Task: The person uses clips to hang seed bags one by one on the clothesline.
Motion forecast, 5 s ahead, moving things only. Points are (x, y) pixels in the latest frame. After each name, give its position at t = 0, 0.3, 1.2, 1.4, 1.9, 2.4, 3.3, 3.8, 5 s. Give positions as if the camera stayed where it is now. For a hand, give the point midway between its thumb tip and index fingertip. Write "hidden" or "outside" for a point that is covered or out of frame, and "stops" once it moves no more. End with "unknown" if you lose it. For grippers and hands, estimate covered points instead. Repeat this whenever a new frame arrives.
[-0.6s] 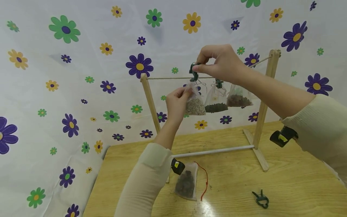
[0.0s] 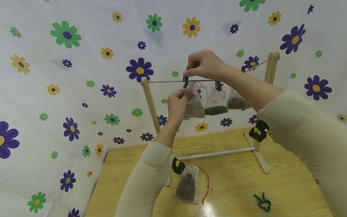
mesh bag of pale seeds: (195, 104) (194, 102) (198, 109) (199, 114) (194, 110) stops
dark green plastic clip: (186, 80) (188, 80) (194, 83) (192, 86) stops
left hand: (185, 92) (183, 90) (187, 96) (187, 100) (182, 114) (177, 136) (178, 164) (179, 168) (180, 169)
right hand: (181, 77) (183, 77) (189, 84) (191, 84) (201, 103) (220, 139) (235, 180) (246, 189) (246, 188)

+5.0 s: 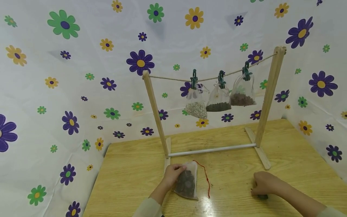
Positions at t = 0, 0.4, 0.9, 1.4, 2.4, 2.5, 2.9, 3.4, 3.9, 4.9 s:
mesh bag of dark seeds with red drawstring: (186, 181) (187, 182) (186, 173) (184, 160) (179, 127) (179, 124) (177, 111) (177, 102) (175, 99) (176, 104)
dark green plastic clip: (262, 196) (248, 179) (238, 171) (225, 152) (187, 120) (185, 117) (174, 94) (172, 73) (171, 77) (173, 79)
left hand: (180, 163) (180, 163) (177, 158) (175, 148) (169, 114) (168, 110) (162, 95) (163, 87) (160, 84) (158, 94)
right hand: (245, 184) (236, 178) (226, 169) (215, 153) (180, 122) (178, 119) (172, 98) (170, 72) (168, 75) (176, 72)

